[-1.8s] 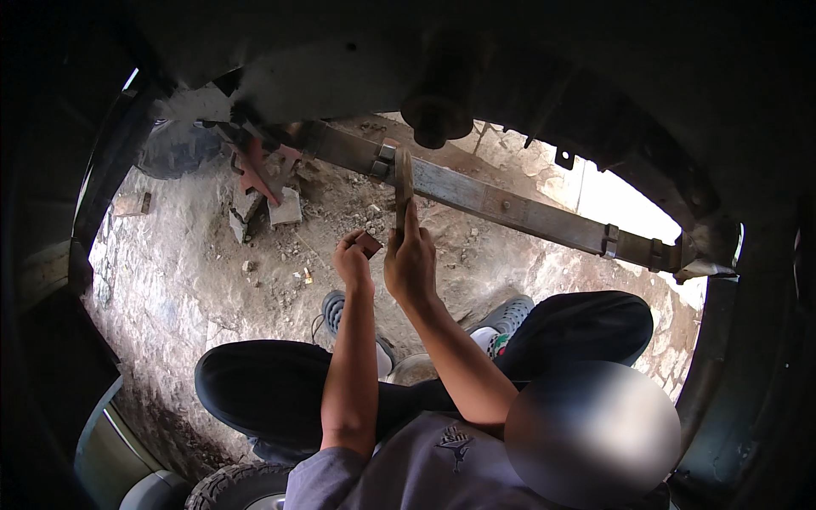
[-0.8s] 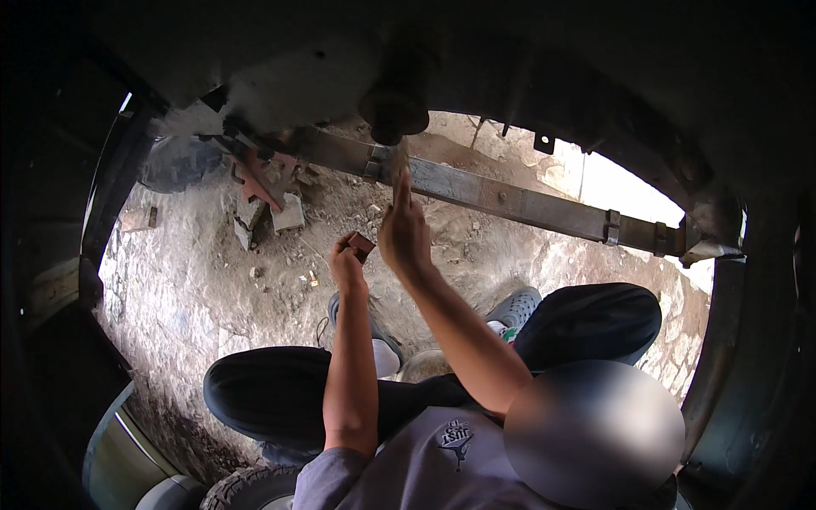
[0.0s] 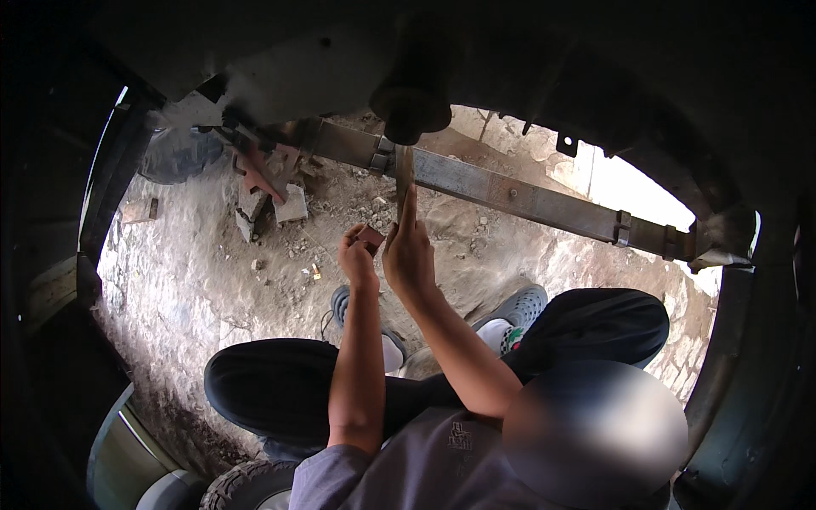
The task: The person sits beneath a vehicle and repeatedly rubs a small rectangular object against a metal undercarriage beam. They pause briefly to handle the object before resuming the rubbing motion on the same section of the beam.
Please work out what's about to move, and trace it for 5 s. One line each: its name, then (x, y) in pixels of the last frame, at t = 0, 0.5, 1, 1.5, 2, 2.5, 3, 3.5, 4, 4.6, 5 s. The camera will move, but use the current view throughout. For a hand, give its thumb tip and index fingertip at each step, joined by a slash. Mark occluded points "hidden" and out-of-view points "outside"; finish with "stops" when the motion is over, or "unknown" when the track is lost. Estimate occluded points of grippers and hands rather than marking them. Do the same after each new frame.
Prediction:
wooden-handled wire brush: (404, 189) (407, 184) (408, 176) (403, 155) (423, 167) (431, 175) (412, 205) (427, 183) (418, 175) (457, 180) (414, 152)
folded reddish-brown sandpaper: (370, 238) (366, 237) (367, 241) (359, 240) (357, 239) (356, 246) (362, 240) (352, 245) (361, 240) (360, 244) (370, 238)
left hand: (363, 242)/(361, 223) (358, 242)/(357, 223) (358, 241)/(360, 227) (347, 243)/(346, 228) (345, 242)/(346, 230) (344, 244)/(345, 232) (349, 239)/(351, 227) (341, 243)/(342, 229) (349, 237)/(352, 224) (347, 243)/(349, 229) (357, 236)/(360, 223)
right hand: (392, 229)/(417, 186) (394, 226)/(421, 180) (397, 211)/(420, 170) (402, 174)/(424, 140) (421, 187)/(433, 150) (431, 206)/(444, 166) (408, 237)/(424, 194) (420, 214)/(438, 175) (412, 199)/(426, 161) (461, 212)/(464, 170) (429, 207)/(430, 157)

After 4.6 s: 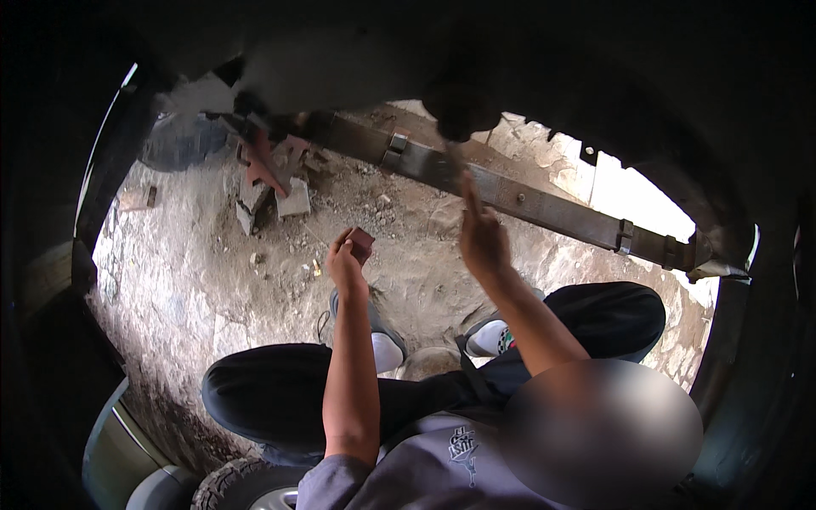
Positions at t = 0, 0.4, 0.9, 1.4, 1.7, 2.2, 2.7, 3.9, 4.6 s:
wooden-handled wire brush: (464, 182) (421, 152) (454, 167) (460, 175) (486, 183) (440, 170) (447, 265) (450, 250) (450, 250)
folded reddish-brown sandpaper: (361, 242) (372, 236) (368, 240) (365, 240) (361, 241) (375, 236) (395, 228) (496, 242) (501, 189)
left hand: (348, 241)/(351, 227) (359, 235)/(362, 222) (352, 239)/(355, 225) (351, 238)/(354, 224) (351, 240)/(352, 226) (362, 233)/(366, 219) (406, 225)/(401, 218) (486, 243)/(487, 241) (466, 218)/(473, 218)
right hand: (466, 214)/(471, 172) (434, 208)/(438, 158) (450, 209)/(465, 164) (456, 212)/(472, 167) (482, 217)/(494, 175) (436, 205)/(454, 163) (453, 289)/(456, 261) (509, 227)/(496, 220) (496, 197)/(497, 187)

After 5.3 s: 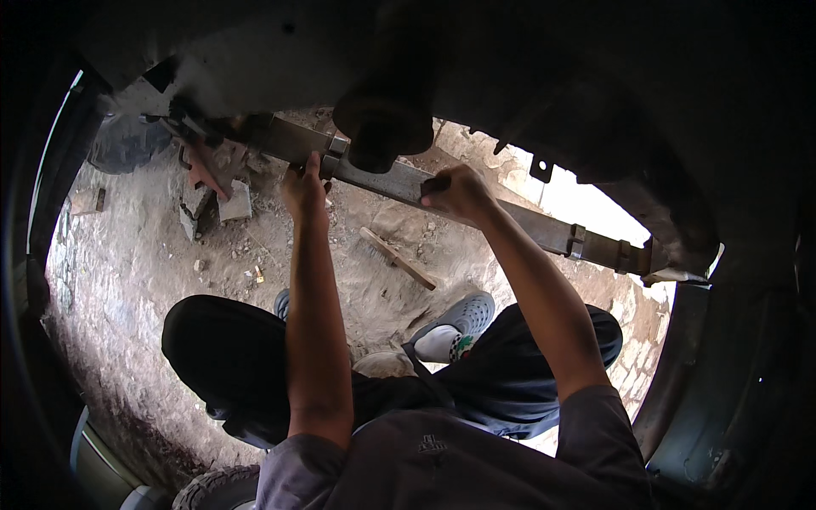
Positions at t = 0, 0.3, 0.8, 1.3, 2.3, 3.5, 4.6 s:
folded reddish-brown sandpaper: (432, 189) (439, 190) (446, 190) (456, 196) (424, 182) (431, 245) (411, 260)
left hand: (313, 148)/(310, 154) (315, 155)/(311, 156) (316, 153)/(316, 155) (316, 156)/(313, 153) (322, 159)/(311, 159) (413, 230)/(423, 231) (402, 248)/(390, 230)
right hand: (427, 204)/(434, 187) (433, 208)/(439, 192) (433, 205)/(440, 191) (443, 209)/(449, 197) (416, 198)/(425, 186) (437, 242)/(435, 228) (433, 249)/(421, 234)

